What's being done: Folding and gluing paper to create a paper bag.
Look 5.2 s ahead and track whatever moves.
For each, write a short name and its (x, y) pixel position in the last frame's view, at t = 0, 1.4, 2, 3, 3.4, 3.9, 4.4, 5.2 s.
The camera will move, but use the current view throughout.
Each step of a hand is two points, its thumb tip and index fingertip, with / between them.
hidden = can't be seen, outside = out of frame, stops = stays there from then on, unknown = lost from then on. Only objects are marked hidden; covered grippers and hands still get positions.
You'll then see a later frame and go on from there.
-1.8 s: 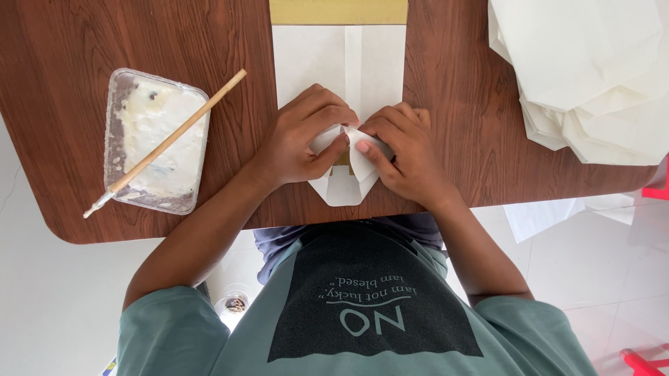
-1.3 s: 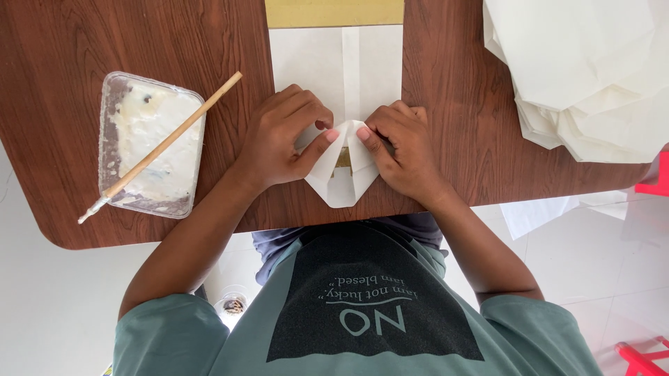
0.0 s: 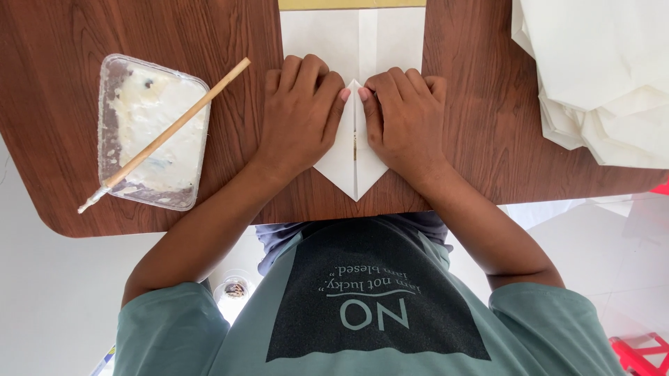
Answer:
left hand: (345, 88)/(334, 93) (340, 123)/(321, 117) (330, 129)/(321, 127) (326, 121)/(317, 122) (329, 116)/(339, 119) (336, 131)/(337, 126) (332, 128)/(324, 133) (322, 127)/(333, 126)
right hand: (363, 87)/(370, 93) (367, 109)/(371, 88) (392, 128)/(396, 117) (387, 116)/(407, 109) (400, 109)/(386, 109) (375, 120)/(388, 124) (358, 153)/(367, 134) (361, 135)/(365, 146)

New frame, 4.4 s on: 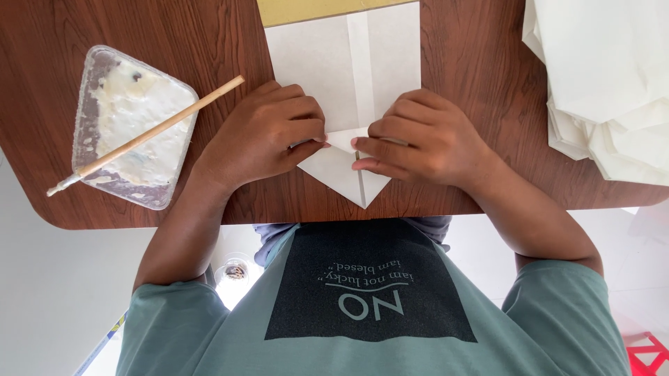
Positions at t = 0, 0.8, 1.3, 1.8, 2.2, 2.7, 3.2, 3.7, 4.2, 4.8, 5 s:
white paper bag: (349, 108) (347, 105) (349, 109) (347, 111) (348, 110) (351, 115) (352, 119) (356, 121) (348, 130) stops
left hand: (326, 133)/(316, 139) (314, 133)/(325, 134) (317, 144)/(327, 139) (317, 163)/(322, 148) (306, 175)/(340, 153) (323, 180)/(341, 159) (353, 212)/(343, 163) (337, 191)/(335, 197) (327, 196)/(332, 200) (330, 199)/(326, 193) (325, 193)/(324, 195)
right hand: (350, 164)/(359, 145) (355, 143)/(358, 156) (355, 173)/(351, 162) (366, 188)/(354, 163) (365, 191)/(351, 169) (360, 212)/(363, 196) (376, 193)/(377, 193) (386, 184)/(385, 184) (374, 190)/(371, 193) (352, 204)/(357, 213) (358, 201)/(362, 189)

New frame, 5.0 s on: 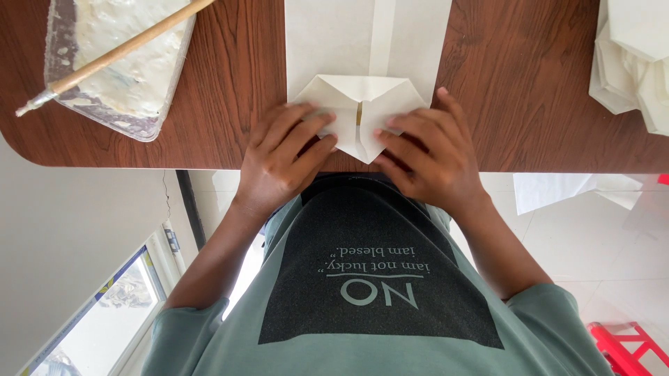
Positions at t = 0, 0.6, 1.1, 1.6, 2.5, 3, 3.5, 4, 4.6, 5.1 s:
white paper bag: (364, 68) (365, 55) (363, 53) (365, 50) (363, 59) (364, 59) (364, 63) (359, 55) stops
wooden glue brush: (120, 51) (120, 51) (120, 51) (120, 51) (120, 51) (120, 51) (120, 51) (120, 51) outside (146, 23)
left hand: (337, 137)/(336, 140) (350, 130)/(335, 132) (340, 116)/(345, 114) (330, 123)/(353, 114) (351, 163)/(352, 93) (350, 173)/(354, 87) (357, 183)/(371, 77) (261, 144)/(237, 106) (120, 145)/(74, 114) (139, 88)/(36, 32)
right hand: (372, 151)/(378, 136) (379, 124)/(390, 128) (377, 117)/(393, 123) (374, 128)/(397, 118) (365, 166)/(379, 67) (354, 163)/(376, 61) (356, 161)/(363, 50) (304, 89)/(303, 54) outside (322, 37)/(308, 37)

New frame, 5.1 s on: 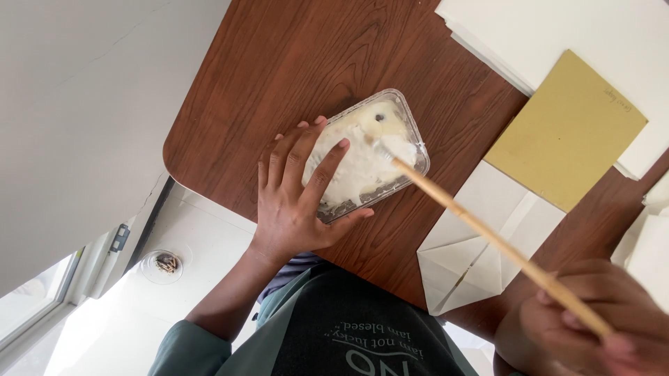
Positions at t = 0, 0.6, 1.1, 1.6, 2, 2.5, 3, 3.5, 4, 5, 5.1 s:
white paper bag: (483, 238) (483, 238) (483, 238) (483, 238) (483, 238) (483, 238) (483, 238) (487, 249) (471, 222) (483, 230) (483, 231)
wooden glue brush: (486, 232) (486, 246) (487, 242) (482, 257) (536, 223) outside (619, 241) (596, 245) (668, 289) (591, 371) (582, 372)
left hand: (375, 208)/(345, 143) (378, 202)/(347, 140) (377, 201)/(345, 145) (378, 202)/(347, 146) (377, 205)/(346, 145) (380, 277)/(348, 202) (483, 263)/(491, 202) (513, 245)/(529, 221) (497, 270)/(511, 244) (494, 290)/(548, 242) (493, 287)/(548, 242)
right hand: (608, 322)/(620, 332) (543, 307)/(507, 269) (515, 280)/(493, 252) (523, 313)/(501, 279) (637, 265)/(610, 229) outside outside/(668, 261) outside/(668, 267) outside outside outside

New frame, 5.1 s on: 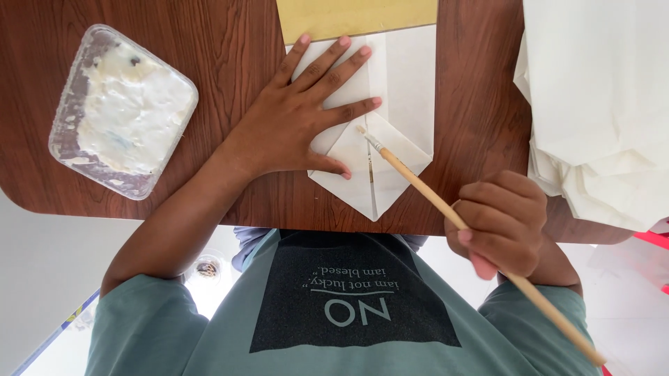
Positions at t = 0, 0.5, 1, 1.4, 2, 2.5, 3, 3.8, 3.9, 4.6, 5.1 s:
white paper bag: (368, 120) (369, 121) (369, 121) (369, 120) (369, 120) (369, 121) (364, 122) (355, 122) stops
wooden glue brush: (465, 230) (469, 227) (468, 228) (475, 225) (498, 193) (507, 168) (514, 170) (503, 205) (502, 198) (508, 180) (509, 178)
left hand: (354, 177)/(385, 98) (350, 177)/(386, 98) (353, 178)/(385, 100) (353, 178)/(382, 100) (354, 181)/(378, 87) (357, 180)/(377, 89) (354, 181)/(367, 107) (346, 165)/(357, 120) (345, 166)/(357, 118) (342, 164)/(356, 113) (345, 166)/(352, 106)
right hand: (482, 278)/(474, 237) (482, 267)/(475, 232) (478, 269)/(462, 229) (485, 259)/(467, 225) (515, 208)/(510, 185) (558, 185)/(532, 164) (606, 201)/(571, 178) (546, 233)/(508, 206) (532, 221)/(504, 202) (549, 193)/(515, 177) (515, 171)/(521, 175)

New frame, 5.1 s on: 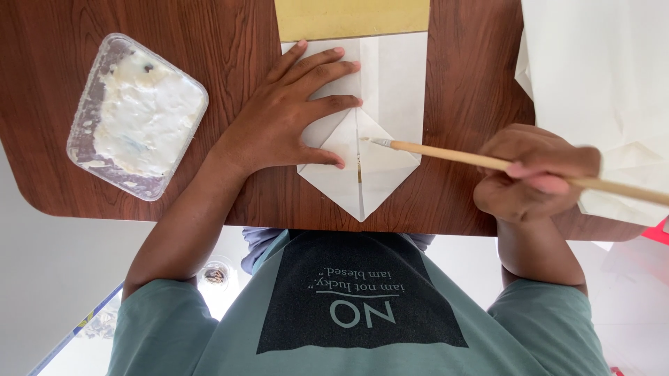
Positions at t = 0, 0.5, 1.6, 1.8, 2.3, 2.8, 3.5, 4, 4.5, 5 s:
wooden glue brush: (512, 168) (500, 191) (519, 206) (510, 196) (521, 136) (518, 141) (504, 149) (493, 147) (513, 158) (515, 141)
left hand: (350, 162)/(355, 104) (349, 165)/(359, 90) (351, 163)/(361, 108) (350, 163)/(361, 110) (350, 161)/(361, 108) (349, 165)/(364, 90) (349, 165)/(364, 87) stops
right hand: (519, 161)/(524, 165) (529, 218)/(500, 192) (549, 241)/(512, 210) (522, 217)/(496, 193) (553, 141)/(526, 126) (542, 156)/(524, 128) (506, 150)/(482, 138) (500, 148)/(490, 136) (535, 171)/(510, 148) (524, 140)/(512, 131)

